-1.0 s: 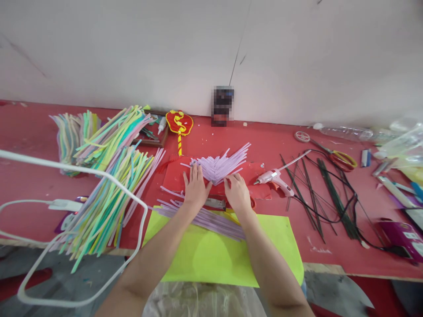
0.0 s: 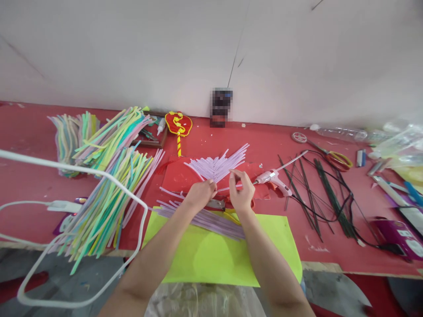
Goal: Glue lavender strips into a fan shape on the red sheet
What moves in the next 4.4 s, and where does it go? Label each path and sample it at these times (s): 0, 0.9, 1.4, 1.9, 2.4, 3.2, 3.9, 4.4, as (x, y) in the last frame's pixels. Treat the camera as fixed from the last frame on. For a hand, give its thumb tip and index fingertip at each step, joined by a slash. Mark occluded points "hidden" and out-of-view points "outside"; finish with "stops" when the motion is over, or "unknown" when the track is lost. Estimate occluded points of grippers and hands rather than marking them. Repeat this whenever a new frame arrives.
bent lavender pipe cleaner strip: (217, 190) (215, 174) (215, 184) stops
left hand: (215, 191)/(214, 192) (209, 171)/(205, 173) (212, 177)/(211, 187) (208, 181)/(210, 177) (212, 186)/(206, 171) unknown

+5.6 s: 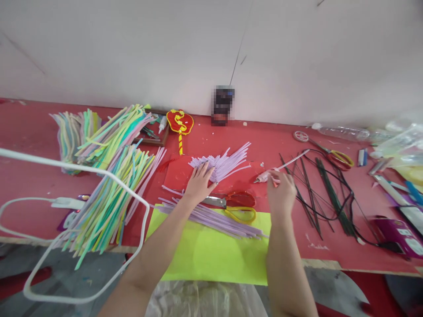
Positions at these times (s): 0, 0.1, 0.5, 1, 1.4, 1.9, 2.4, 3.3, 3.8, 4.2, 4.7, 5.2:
pink and white hot glue gun: (270, 175) (270, 175) (272, 174) (268, 162) (244, 167) (240, 168) (240, 169) (242, 169) (243, 169) (245, 169) (247, 168) (249, 168)
right hand: (270, 177)/(268, 172) (282, 181)/(283, 177) (270, 184)/(277, 181) (265, 174)/(278, 169) (243, 178)/(250, 171) (242, 179)/(247, 172) (241, 179)/(247, 173) (244, 179)/(247, 174) (245, 179)/(248, 174) (247, 179)/(251, 174) stops

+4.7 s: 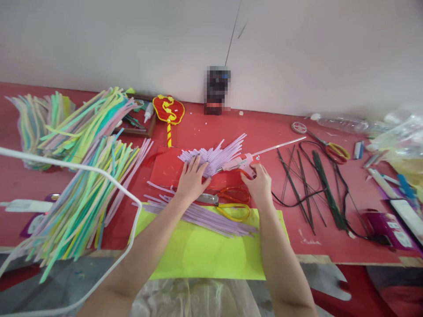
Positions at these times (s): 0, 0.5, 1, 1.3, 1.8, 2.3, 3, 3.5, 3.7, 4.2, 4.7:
pink and white hot glue gun: (241, 163) (243, 162) (246, 161) (247, 161) (249, 161) (250, 161) (254, 160) (257, 159) (257, 159) (267, 157) (273, 168)
right hand: (243, 174)/(248, 169) (244, 174)/(249, 168) (246, 173)/(252, 167) (247, 172)/(253, 167) (249, 172)/(254, 167) (250, 171)/(256, 167) (254, 171)/(260, 167) (256, 170)/(261, 167) (256, 170)/(262, 166) (262, 168)/(272, 164) (270, 170)/(279, 169)

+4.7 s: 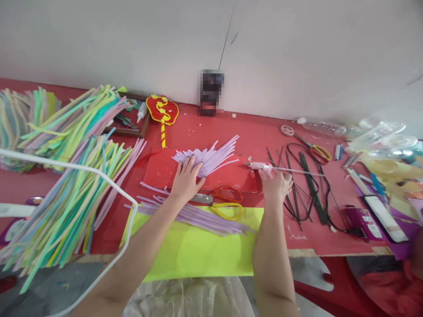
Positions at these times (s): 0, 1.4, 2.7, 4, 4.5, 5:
right hand: (262, 171)/(270, 169) (225, 171)/(218, 165) (224, 172)/(221, 162) (223, 172)/(218, 163) (221, 172)/(219, 163) (222, 171)/(215, 166)

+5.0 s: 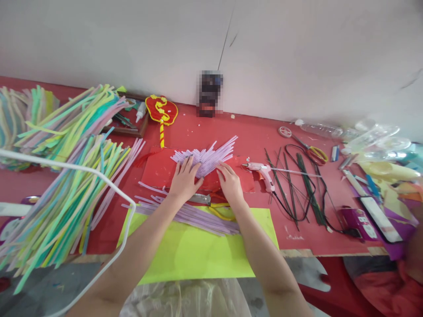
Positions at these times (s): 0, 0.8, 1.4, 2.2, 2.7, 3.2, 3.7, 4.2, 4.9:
right hand: (220, 171)/(214, 166) (217, 169)/(211, 166) (212, 169)/(210, 169) (209, 173)/(207, 170) (209, 173)/(207, 170) (211, 171)/(207, 170) (208, 174)/(206, 170) (207, 175)/(206, 170) (263, 171)/(268, 174)

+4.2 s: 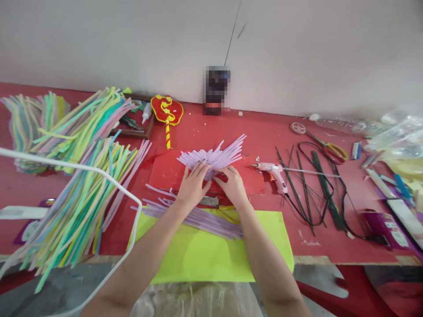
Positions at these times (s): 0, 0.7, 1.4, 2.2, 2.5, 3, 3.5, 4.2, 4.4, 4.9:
pink and white hot glue gun: (274, 171) (273, 169) (279, 154) (253, 154) stops
left hand: (208, 180)/(210, 166) (209, 181)/(213, 170) (225, 166)/(228, 165) stops
right hand: (214, 177)/(213, 171) (274, 172)/(279, 175) (273, 166)/(282, 161) (254, 165)/(260, 159) stops

